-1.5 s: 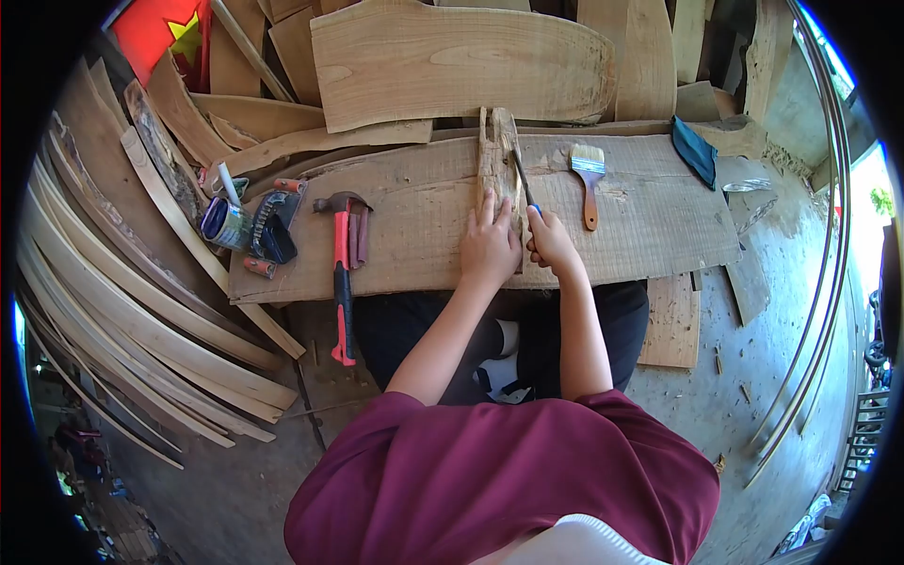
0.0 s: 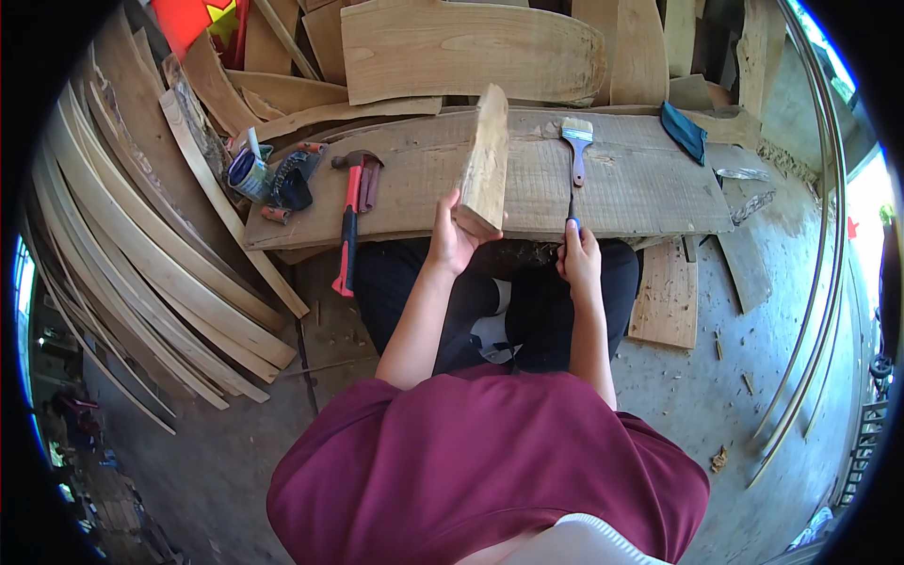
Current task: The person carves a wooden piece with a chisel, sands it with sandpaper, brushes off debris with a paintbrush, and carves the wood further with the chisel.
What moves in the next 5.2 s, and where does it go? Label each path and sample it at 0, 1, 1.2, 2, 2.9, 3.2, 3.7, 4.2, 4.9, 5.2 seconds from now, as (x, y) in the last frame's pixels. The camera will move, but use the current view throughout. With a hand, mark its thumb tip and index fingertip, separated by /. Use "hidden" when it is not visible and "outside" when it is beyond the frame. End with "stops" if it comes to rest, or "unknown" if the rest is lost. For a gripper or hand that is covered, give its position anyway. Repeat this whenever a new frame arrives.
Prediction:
rough notched wooden piece: (486, 162) (497, 171) (496, 166) (490, 157) (484, 146) (491, 143) (492, 144) (491, 143) (484, 143) (484, 146)
blue-handled chisel: (572, 215) (559, 215) (543, 211) (454, 230) (472, 145) (478, 143) (484, 138) (482, 140) (451, 203) (448, 206)
left hand: (452, 187)/(485, 188) (524, 248)/(501, 197) (512, 226)/(493, 196) (459, 263)/(456, 246) (478, 155)/(470, 140) (480, 151)/(475, 142) (484, 153)/(481, 143) (481, 161)/(478, 150) (436, 233)/(430, 214) (441, 231)/(432, 215)
right hand: (571, 220)/(564, 241) (558, 239)/(558, 249) (542, 248)/(551, 240) (464, 238)/(504, 192) (461, 221)/(483, 172) (459, 221)/(474, 182) (463, 219)/(474, 188) (465, 218)/(479, 182) (461, 218)/(497, 169) (461, 217)/(497, 172)

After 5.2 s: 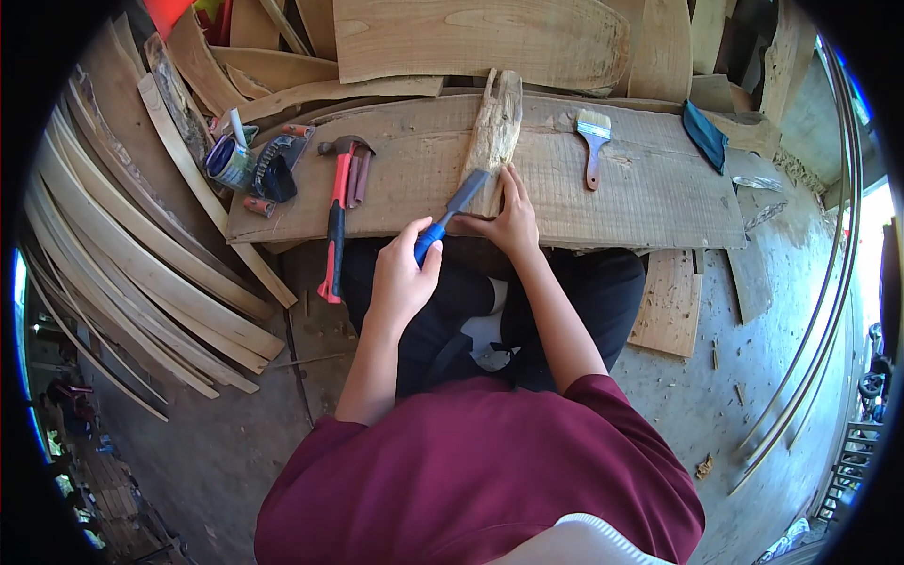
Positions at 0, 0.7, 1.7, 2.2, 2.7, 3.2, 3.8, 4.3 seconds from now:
blue-handled chisel: (446, 218) (446, 199) (448, 158) (446, 153) (437, 155) stops
folded reddish-brown sandpaper: (359, 177) (359, 177) (359, 177) (359, 177) (361, 166) (466, 179) (489, 114) (493, 97)
left hand: (438, 243)/(428, 223) (438, 221)/(436, 209) (444, 173)/(442, 160) (446, 165)/(441, 155) (364, 175)/(354, 170) (454, 190)/(455, 181) (503, 135)/(502, 120) (504, 112)/(500, 106)
right hand: (460, 219)/(504, 169) (476, 224)/(518, 168) stops

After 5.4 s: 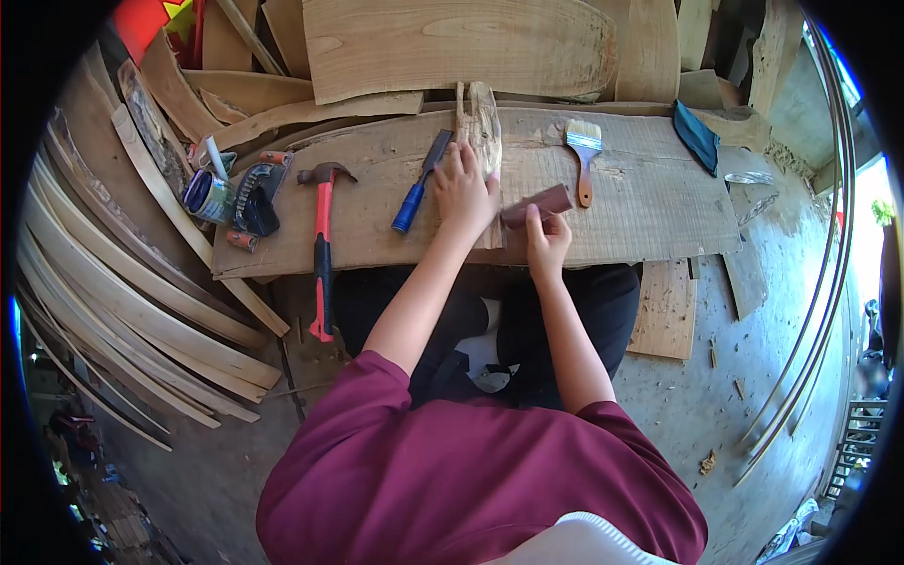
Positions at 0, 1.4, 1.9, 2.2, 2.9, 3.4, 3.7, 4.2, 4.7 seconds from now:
folded reddish-brown sandpaper: (537, 206) (476, 108) (482, 117) (482, 106) (499, 116) (495, 117) (481, 105) (480, 101) (485, 123)
right hand: (530, 208)/(529, 208) (482, 116)/(485, 112) (488, 128)/(492, 123) (486, 113)/(489, 109) (485, 128)/(483, 114) (494, 127)/(491, 106) (484, 111)/(484, 102) (483, 106)/(486, 105) (486, 126)/(489, 126)

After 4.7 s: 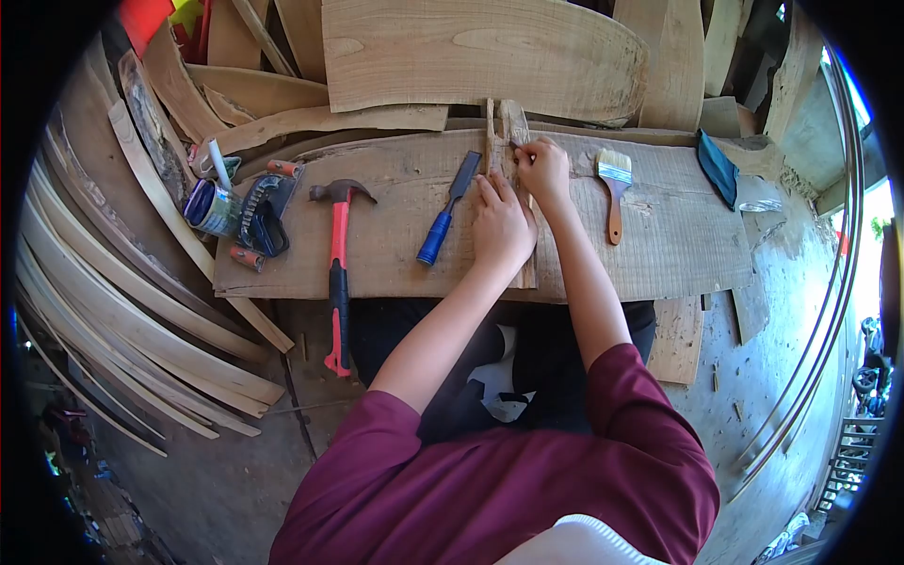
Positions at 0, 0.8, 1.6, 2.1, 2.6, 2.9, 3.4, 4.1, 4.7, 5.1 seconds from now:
folded reddish-brown sandpaper: (520, 150) (519, 133) (517, 130) (514, 143) (518, 141) (517, 143) (521, 147) (519, 131) (531, 146) (536, 173)
right hand: (518, 152)/(521, 151) (521, 135)/(523, 132) (517, 135)/(520, 132) (514, 146)/(515, 145) (518, 143)/(521, 142) (515, 145)/(519, 144) (520, 149)/(522, 148) (519, 136)/(522, 135) (534, 147)/(536, 145) (539, 179)/(540, 178)

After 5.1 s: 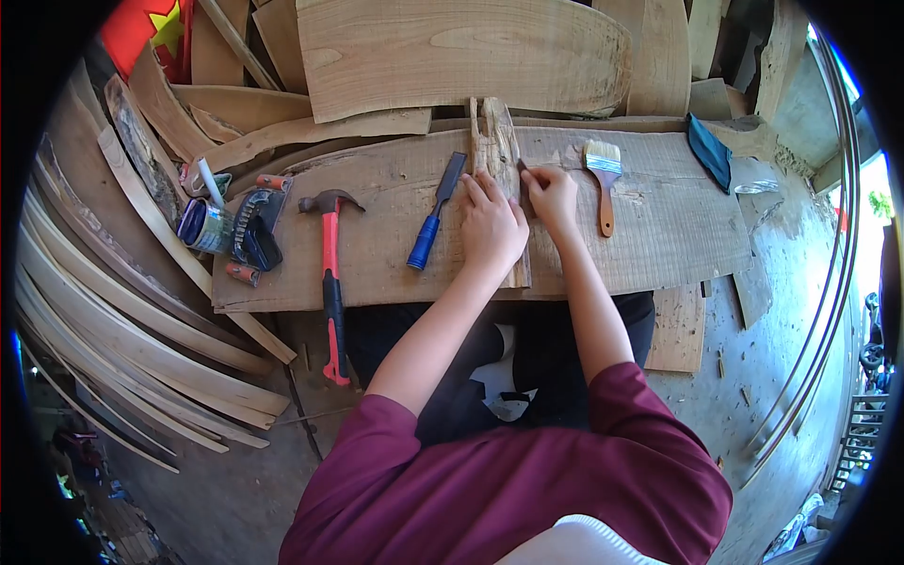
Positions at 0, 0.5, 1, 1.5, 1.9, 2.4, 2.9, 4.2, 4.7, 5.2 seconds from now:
rough notched wooden piece: (504, 182) (503, 183) (503, 182) (504, 183) (504, 182) (503, 183) (504, 184) (505, 187) (504, 187) (509, 248)
folded reddish-brown sandpaper: (523, 169) (518, 135) (523, 204) (523, 172) (523, 185) (524, 210) (523, 179) (524, 176) (526, 212) (535, 213)
left hand: (510, 203)/(477, 173) (511, 200)/(478, 170) (510, 202)/(478, 173) (507, 206)/(477, 172) (506, 206)/(476, 172) (507, 204)/(477, 172) (504, 203)/(476, 172) (504, 198)/(478, 171) (513, 203)/(477, 173) (520, 275)/(488, 225)
right hand: (525, 176)/(527, 174) (518, 137)/(520, 133) (526, 213)/(526, 207) (526, 175)/(527, 171) (527, 190)/(526, 187) (527, 216)/(528, 215) (524, 184)/(525, 181) (523, 170)/(525, 166) (527, 217)/(528, 214) (540, 219)/(540, 214)

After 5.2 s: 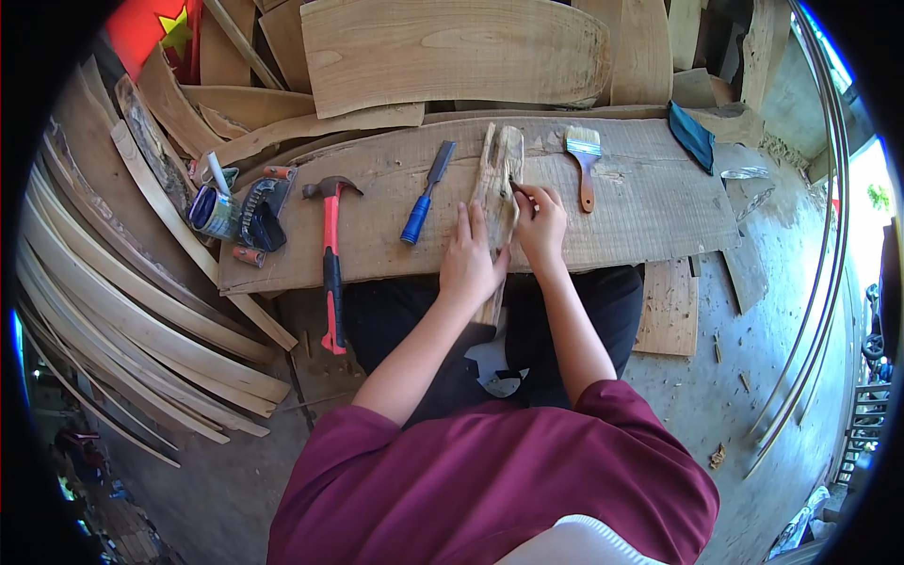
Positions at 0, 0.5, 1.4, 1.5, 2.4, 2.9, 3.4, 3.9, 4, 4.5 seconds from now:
folded reddish-brown sandpaper: (517, 189) (509, 132) (507, 129) (513, 143) (529, 165) stops
left hand: (504, 247)/(473, 200) (506, 246)/(474, 200) (509, 237)/(474, 195) (508, 235)/(474, 194) outside outside outside outside (413, 533)/(607, 378) (428, 223)/(412, 209)
right hand: (521, 194)/(521, 190) (511, 133)/(510, 132) (507, 134)/(505, 131) (513, 144)/(511, 142) (532, 167)/(533, 164) stops

